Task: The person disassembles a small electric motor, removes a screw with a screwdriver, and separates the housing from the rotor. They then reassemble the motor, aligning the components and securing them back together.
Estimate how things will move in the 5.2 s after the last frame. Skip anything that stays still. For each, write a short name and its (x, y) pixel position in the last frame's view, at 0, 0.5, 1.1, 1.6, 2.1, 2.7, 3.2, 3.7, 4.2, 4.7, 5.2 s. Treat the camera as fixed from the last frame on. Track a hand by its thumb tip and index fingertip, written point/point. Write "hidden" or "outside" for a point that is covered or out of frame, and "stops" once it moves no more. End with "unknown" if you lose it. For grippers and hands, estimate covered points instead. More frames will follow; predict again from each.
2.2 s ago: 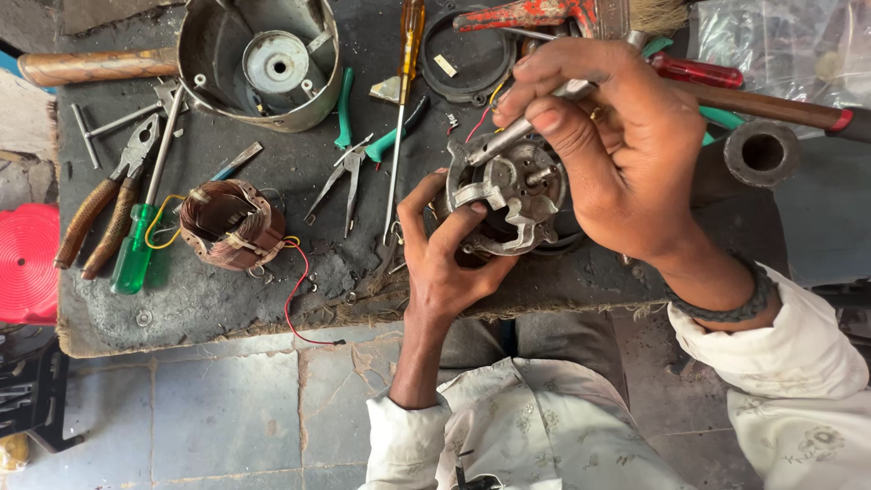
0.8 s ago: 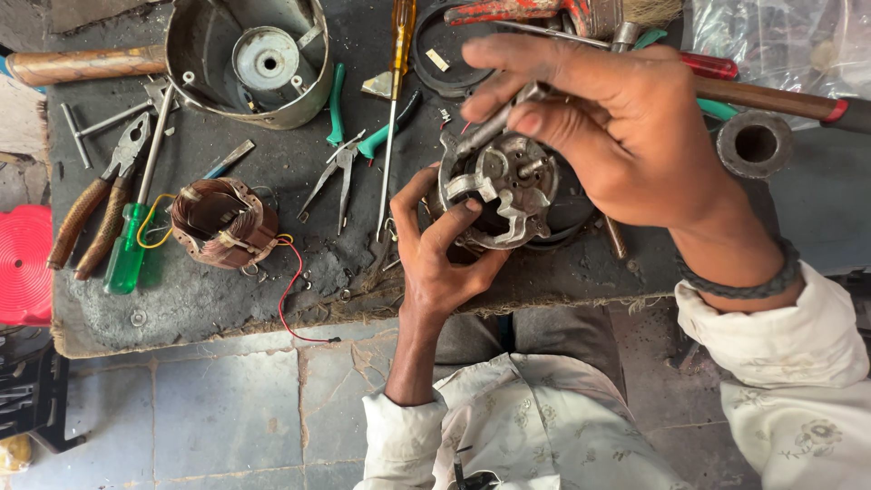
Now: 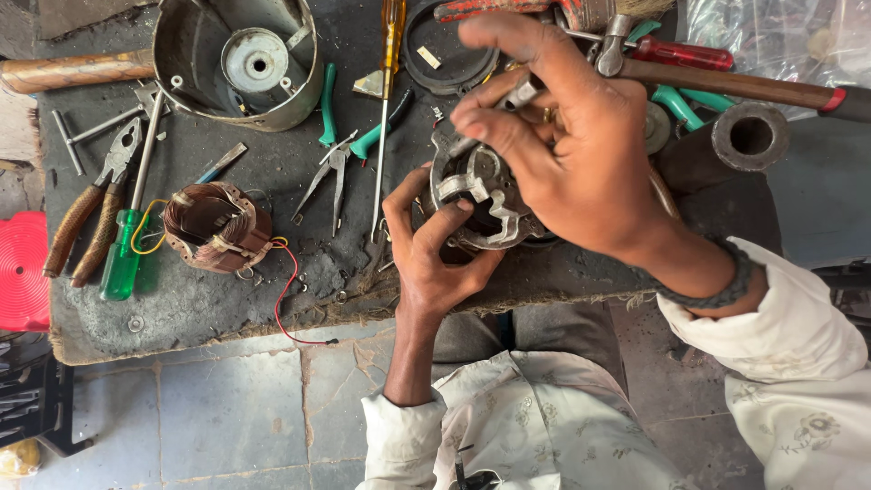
steel tubular socket wrench: (504, 106) (495, 103) (491, 113) (507, 110) (509, 99) (507, 98) (506, 97) (510, 107) (499, 105) (507, 107) (499, 123)
right hand: (474, 109)/(479, 33) (470, 97)/(476, 14) (490, 99)/(499, 79) (487, 97)/(479, 38) (507, 92)/(496, 74) (486, 97)/(493, 79) (482, 109)/(489, 64) (503, 107)/(475, 11) (497, 102)/(488, 24) (490, 107)/(496, 14) (469, 135)/(463, 20)

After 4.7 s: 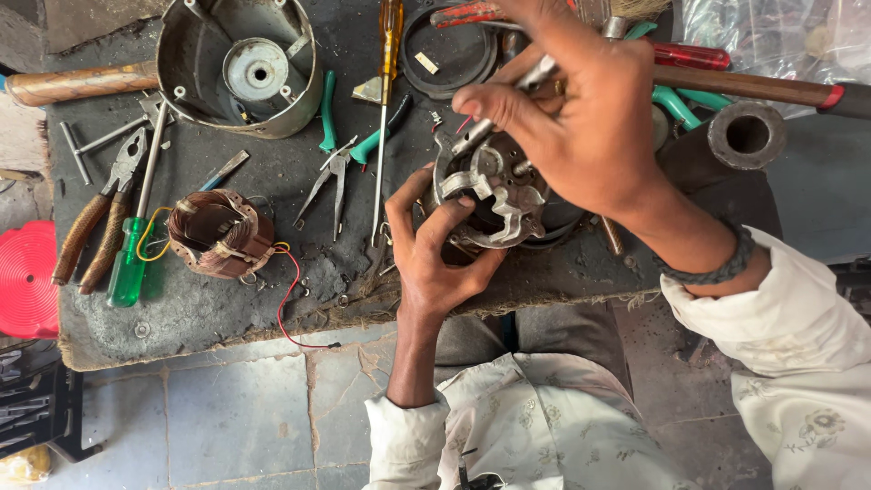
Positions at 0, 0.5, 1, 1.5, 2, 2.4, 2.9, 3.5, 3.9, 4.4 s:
small electric motor with cast metal bracket: (490, 189) (488, 194) (483, 195) (503, 201) (510, 189) (509, 191) (501, 182) (511, 154) (507, 142) (504, 141)
steel tubular socket wrench: (504, 103) (493, 118) (506, 116) (503, 120) (513, 129) (512, 132) (496, 109) (529, 67) (512, 44) (508, 41)
short green-handled screwdriver: hidden hidden (433, 240) hidden hidden hidden (439, 235) (442, 236) (487, 244) (566, 258)
left hand: (503, 234)/(461, 198) (504, 233)/(459, 193) (525, 266)/(427, 182) (491, 146)/(489, 96) (493, 147)/(491, 120) (492, 154)/(487, 124) (481, 137)/(484, 110) (536, 200)/(501, 75) (547, 162)/(503, 62) (532, 156)/(495, 71)
right hand: (487, 103)/(491, 9) (464, 130)/(454, 14) (475, 127)/(467, 26) (485, 148)/(473, 37) (472, 310)/(452, 283) (448, 281)/(451, 286) (449, 267)/(449, 268) (445, 263)/(445, 252) (435, 268)/(424, 232) (554, 245)/(560, 218)

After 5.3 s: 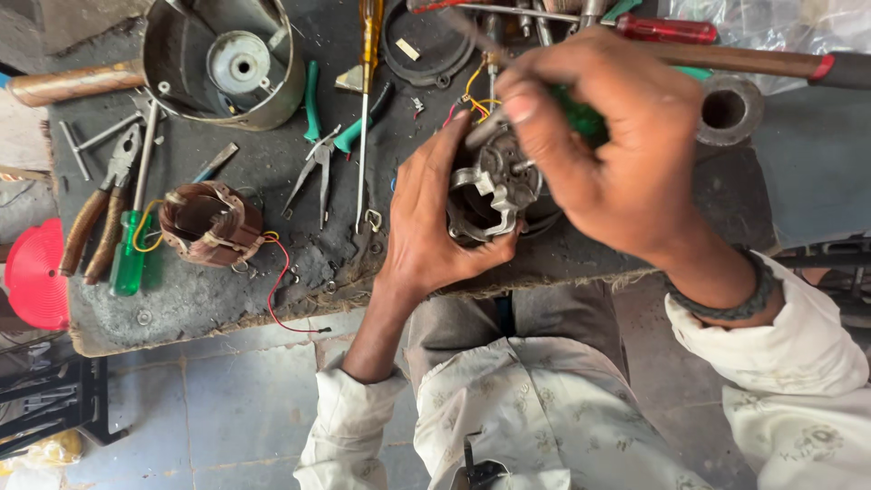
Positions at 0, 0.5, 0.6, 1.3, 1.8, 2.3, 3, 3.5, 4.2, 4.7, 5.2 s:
small electric motor with cast metal bracket: (493, 189) (496, 195) (496, 195) (502, 202) (502, 205) (511, 205) stops
steel tubular socket wrench: (487, 129) (500, 143) (498, 142) (505, 154) (507, 160) (536, 146) stops
short green-handled screwdriver: (565, 105) (595, 124) (579, 135) (596, 138) (583, 144) (659, 123) (639, 180) (589, 187) (550, 105) (553, 212) (575, 117)
left hand: (515, 228)/(456, 116) (512, 238)/(450, 130) (514, 239)/(450, 133) (484, 246)/(450, 152) (483, 240)/(462, 144) (500, 163)/(499, 145) (498, 172)/(497, 153) (493, 162)/(493, 150) (482, 171)/(488, 152) (488, 167)/(488, 149) (495, 171)/(493, 152)
right hand: (526, 92)/(531, 86) (534, 130)/(550, 106) (528, 142)/(546, 120) (532, 156)/(551, 121) (529, 167)/(542, 137) (619, 125)/(597, 101) (607, 176)/(597, 152) (567, 207)/(615, 160) (521, 53)/(534, 51) (583, 254)/(579, 260) (593, 77)/(573, 99)

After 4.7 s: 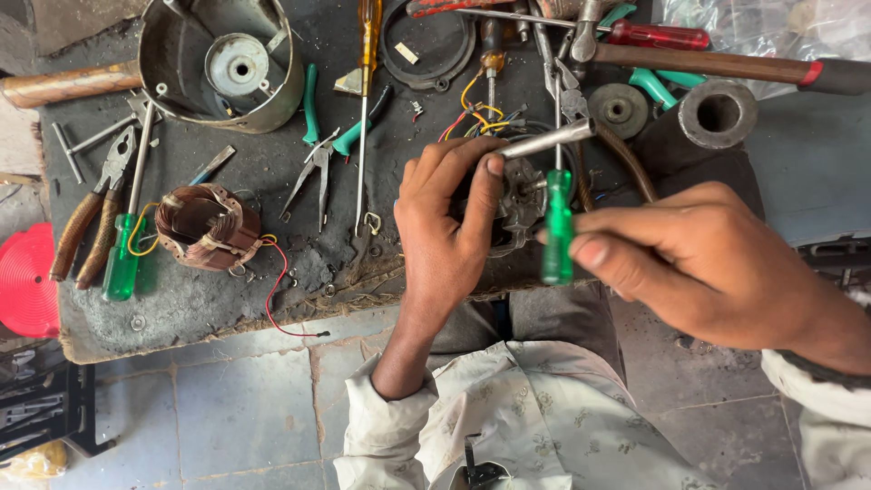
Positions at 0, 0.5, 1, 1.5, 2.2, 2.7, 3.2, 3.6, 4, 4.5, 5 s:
small electric motor with cast metal bracket: (514, 203) (517, 200) (515, 201) (511, 209) (512, 203) (505, 198) (491, 197) (489, 199) (481, 202) (487, 197) (486, 195)
steel tubular socket wrench: (540, 142) (544, 144) (547, 144) (520, 152) (519, 158) (525, 150) (508, 156) (493, 163) stops
short green-handled screwdriver: (558, 207) (580, 115) (546, 207) (523, 192) (524, 122) (536, 105) (550, 210) (579, 222) (563, 247) (540, 203) (547, 207)
left hand: (495, 162)/(494, 144) (502, 166)/(499, 148) (504, 161)/(505, 136) (506, 167)/(498, 140) (508, 175)/(490, 131) (529, 209)/(477, 115) (526, 205)/(495, 141) (522, 212)/(493, 148) (524, 219)/(488, 141) (527, 199)/(475, 138) (528, 200)/(471, 132)
right hand: (588, 247)/(582, 255) (599, 76)/(577, 98) (590, 247)/(582, 228) (526, 208)/(521, 134) (511, 176)/(533, 137) (535, 160)/(525, 140) (572, 155)/(511, 148) (549, 156)/(510, 138) (534, 176)/(498, 154) (512, 160)/(522, 151) (543, 168)/(528, 151)

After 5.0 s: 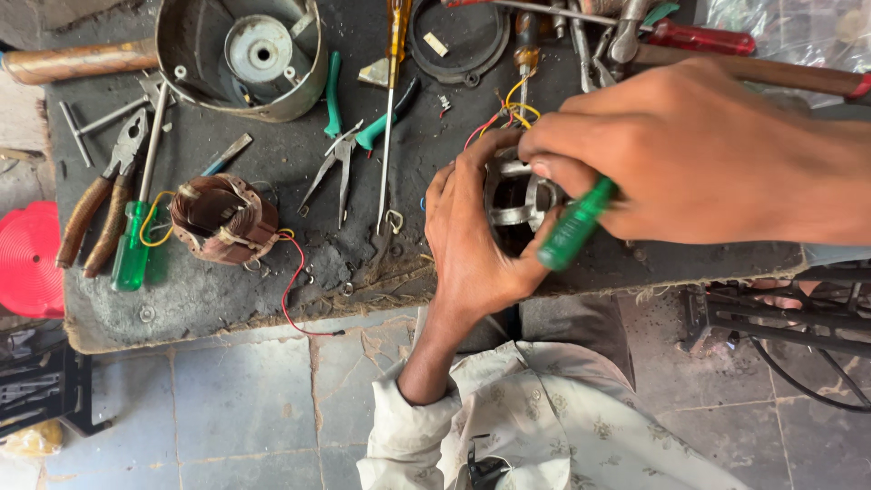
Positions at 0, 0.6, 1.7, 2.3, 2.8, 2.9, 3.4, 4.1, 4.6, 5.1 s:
small electric motor with cast metal bracket: (517, 204) (519, 211) (523, 209) (538, 196) (546, 198) stops
steel tubular socket wrench: (521, 167) hidden (563, 173) (599, 238) (581, 238) (581, 239) (581, 241) (611, 230) (593, 230) (577, 239)
short green-handled screwdriver: (581, 220) (624, 250) (575, 207) (673, 309) (654, 311) (655, 311) (655, 193) (648, 280) (650, 305) (649, 205)
left hand: (561, 212)/(508, 138) (562, 221)/(526, 158) (562, 229)/(513, 156) (545, 199)/(519, 154) (553, 203)/(536, 156) (555, 201)/(538, 153) (555, 206)/(536, 155) stops
right hand: (579, 180)/(565, 161) (584, 166)/(543, 148) (563, 202)/(566, 179) (665, 266)/(634, 238) (653, 247)/(601, 235) (650, 244)/(599, 234) (630, 256)/(605, 241) (596, 252)/(605, 223) (639, 241)/(618, 233) (630, 257)/(627, 232)

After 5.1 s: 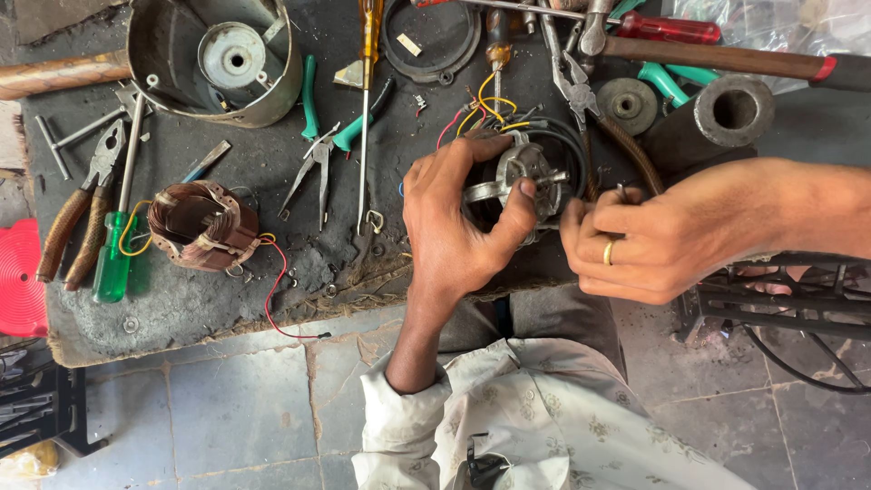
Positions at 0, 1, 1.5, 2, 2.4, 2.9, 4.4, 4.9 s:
steel tubular socket wrench: (554, 227) (562, 229) (599, 220) (562, 232) (562, 230) (565, 231) (565, 234) (590, 228)
short green-handled screwdriver: (621, 191) (618, 288) (631, 251) (633, 301) (642, 302) (626, 288) (629, 314) (629, 292)
right hand: (605, 243)/(600, 218) (606, 259)/(590, 248) (596, 236)/(597, 213) (610, 251)/(594, 238) (602, 244)/(612, 236) (603, 250)/(582, 238) (607, 257)/(594, 245) (609, 252)/(583, 240)

